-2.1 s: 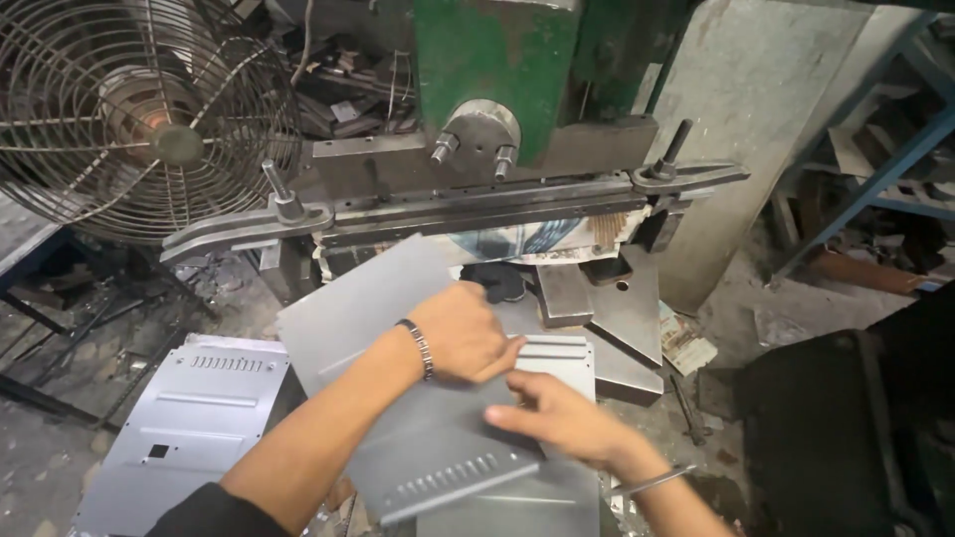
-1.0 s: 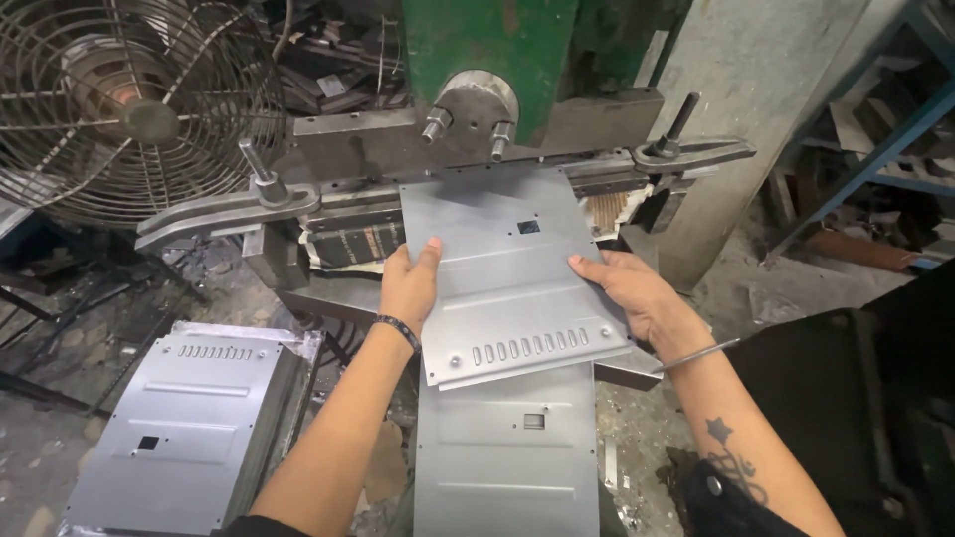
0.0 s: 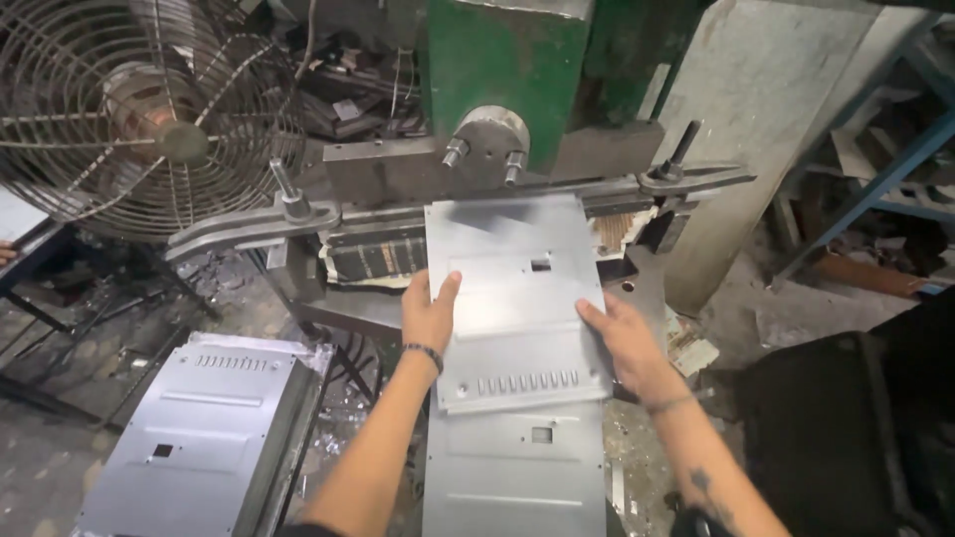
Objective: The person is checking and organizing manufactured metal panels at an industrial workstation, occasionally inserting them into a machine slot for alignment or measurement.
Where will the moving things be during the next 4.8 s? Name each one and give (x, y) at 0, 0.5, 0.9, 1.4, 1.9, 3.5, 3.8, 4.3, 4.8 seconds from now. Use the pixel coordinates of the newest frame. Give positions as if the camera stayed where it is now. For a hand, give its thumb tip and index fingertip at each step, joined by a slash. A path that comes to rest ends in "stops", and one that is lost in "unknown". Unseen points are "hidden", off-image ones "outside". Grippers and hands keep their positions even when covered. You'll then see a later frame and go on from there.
grey vented metal panel: (515, 301) (510, 456) (512, 453) (509, 460) stops
grey vented metal panel: (194, 439) (194, 439) (194, 439) (194, 439) (191, 450) (184, 441) (180, 446) (204, 417) (233, 383)
left hand: (456, 274)/(453, 274) (452, 444)/(421, 423) (409, 401)/(386, 389) (257, 501)/(204, 501) (191, 469)/(123, 475) outside (172, 459)/(130, 487) unknown
right hand: (583, 304)/(573, 300) (575, 475)/(615, 445) (596, 455)/(625, 430) (676, 436)/(686, 415) (675, 415)/(681, 394) (590, 404)/(582, 383) (589, 402)/(578, 380) (611, 412)/(598, 394) (570, 372)/(547, 370)

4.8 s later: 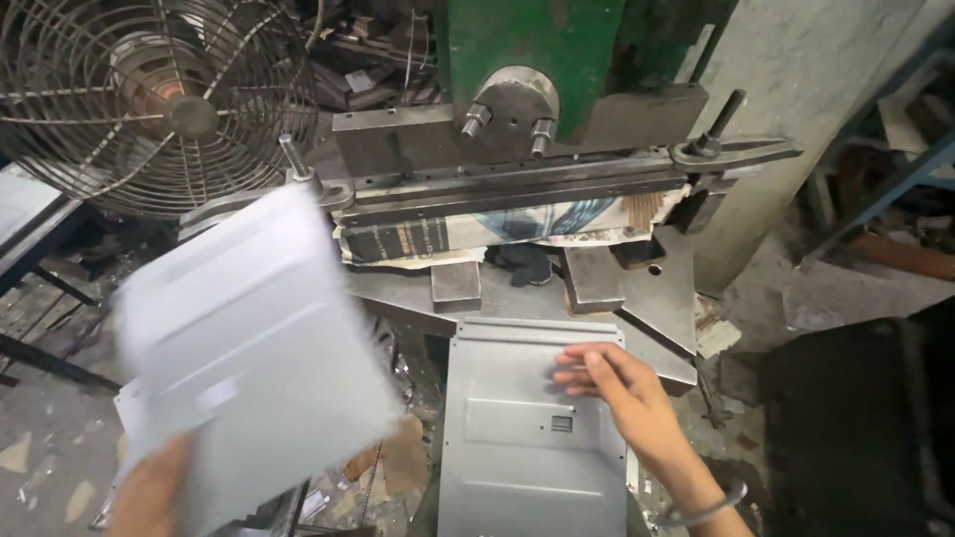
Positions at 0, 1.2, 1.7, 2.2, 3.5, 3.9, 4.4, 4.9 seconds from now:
grey vented metal panel: (254, 358) (542, 267) (542, 270) (518, 294) (542, 279) (540, 268) stops
left hand: (189, 514)/(185, 476) (466, 241)/(487, 253) (465, 245)/(484, 253) (430, 222)/(441, 261) (460, 230)/(412, 227) (454, 222)/(469, 238) stops
right hand: (594, 355)/(569, 352) (608, 243)/(606, 253) (606, 248)/(601, 255) (635, 244)/(620, 273) (631, 299)/(617, 294) (630, 281)/(618, 281) stops

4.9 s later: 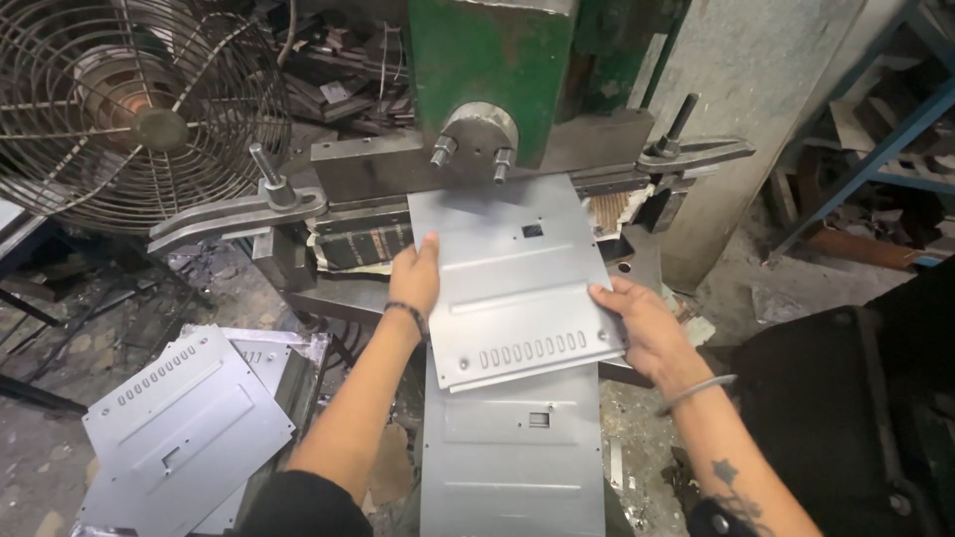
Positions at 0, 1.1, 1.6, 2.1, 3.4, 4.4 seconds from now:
grey vented metal panel: (513, 280) (510, 420) (528, 462) stops
grey vented metal panel: (188, 433) (188, 433) (133, 459) (97, 477) (516, 285) (515, 287)
left hand: (429, 233)/(443, 253) (394, 326)/(366, 309) unknown
right hand: (599, 286)/(590, 285) (588, 398)/(618, 356) (624, 389)/(630, 369) (635, 356)/(632, 350) (577, 257)/(574, 269) (579, 259)/(571, 272)

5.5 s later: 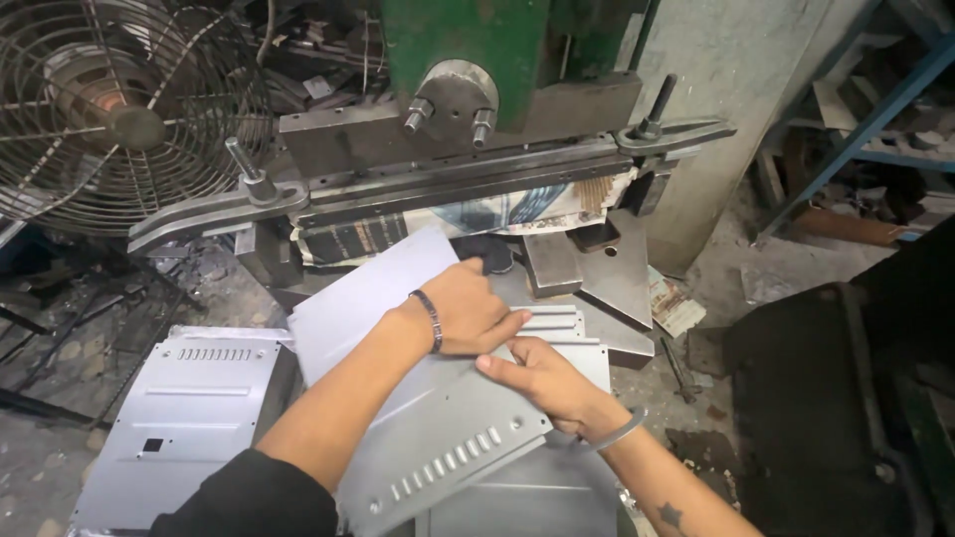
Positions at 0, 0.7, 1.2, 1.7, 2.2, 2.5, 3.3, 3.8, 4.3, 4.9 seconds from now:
grey vented metal panel: hidden (490, 251) (481, 241) (493, 240) (493, 241) (491, 247) (498, 419) (499, 403) (485, 416) (465, 429)
grey vented metal panel: (185, 433) (185, 433) (185, 433) (185, 433) (185, 433) (185, 433) (185, 433) (185, 433) (185, 433) (175, 453)
left hand: (525, 323)/(479, 332) (436, 234)/(447, 236) (439, 246)/(447, 246) (437, 241)/(449, 239) (435, 241)/(446, 240) (437, 249)/(444, 242) (449, 418)/(428, 398) (458, 383)/(432, 362) (448, 374)/(429, 358) (286, 465)/(212, 461)
right hand: (483, 362)/(472, 366) (582, 256)/(565, 265) (582, 249)/(567, 260) (580, 248)/(567, 258) (581, 248)/(567, 257) (580, 254)/(572, 245) (572, 444)/(623, 396) (574, 384)/(592, 356) (580, 382)/(604, 366) (661, 381)/(666, 370)

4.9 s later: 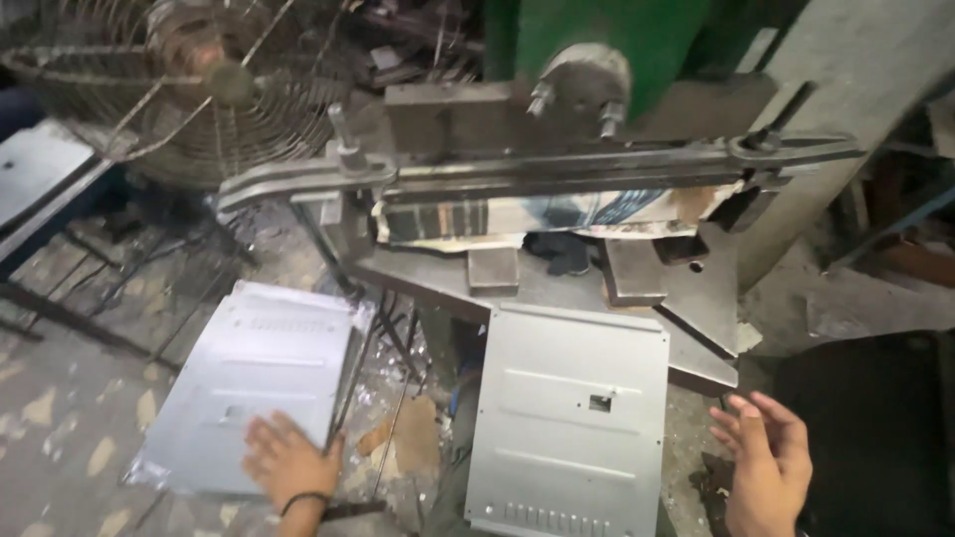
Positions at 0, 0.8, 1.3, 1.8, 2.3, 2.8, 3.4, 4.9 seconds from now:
grey vented metal panel: (246, 400) (490, 331) (634, 321) (639, 264) (645, 259) (637, 260) (599, 276) (645, 266)
left hand: (339, 426)/(272, 410) (498, 446)/(498, 388) (511, 254)/(524, 259) (522, 206)/(527, 227) (521, 202)/(532, 219) (520, 211)/(528, 223) (482, 228)/(465, 238) (521, 225)/(519, 229)
right hand: (752, 414)/(757, 402) (500, 368)/(486, 350) (674, 252)/(644, 269) (667, 208)/(657, 239) (666, 208)/(656, 237) (666, 210)/(656, 234) (646, 259)/(625, 255) (678, 265)/(658, 277)

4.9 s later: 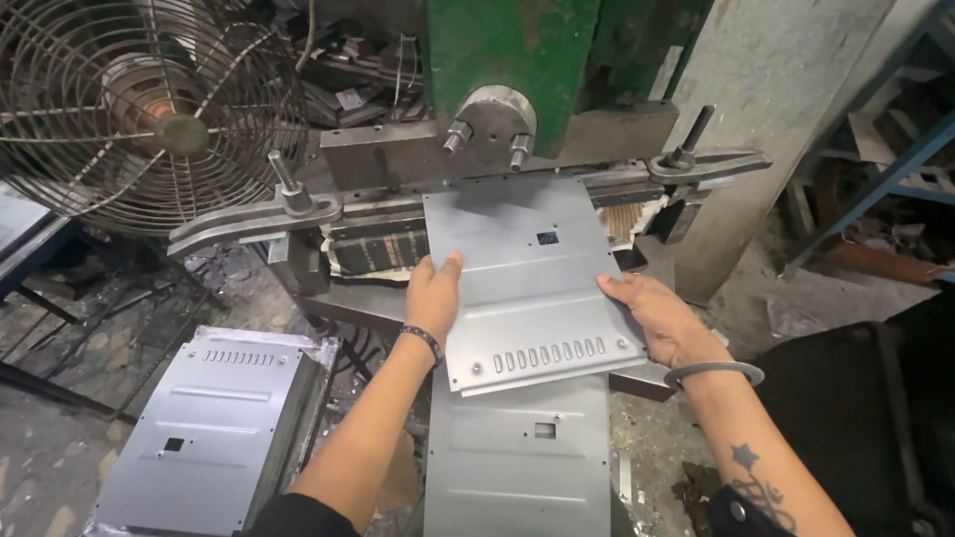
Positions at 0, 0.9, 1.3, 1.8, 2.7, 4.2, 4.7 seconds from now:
grey vented metal panel: (530, 283) (529, 282) (530, 290) (519, 416) (516, 443) (520, 433) (520, 433)
left hand: (453, 254)/(455, 257) (453, 251)/(457, 257) (459, 265)/(453, 259) (456, 390)/(402, 361) (449, 416)/(446, 406) (219, 406)/(182, 410) unknown
right hand: (600, 278)/(587, 291) (601, 273)/(590, 287) (607, 270)/(597, 274) (585, 425)/(650, 379) (593, 470)/(603, 449) (660, 421)/(681, 405) (639, 406)/(652, 385)

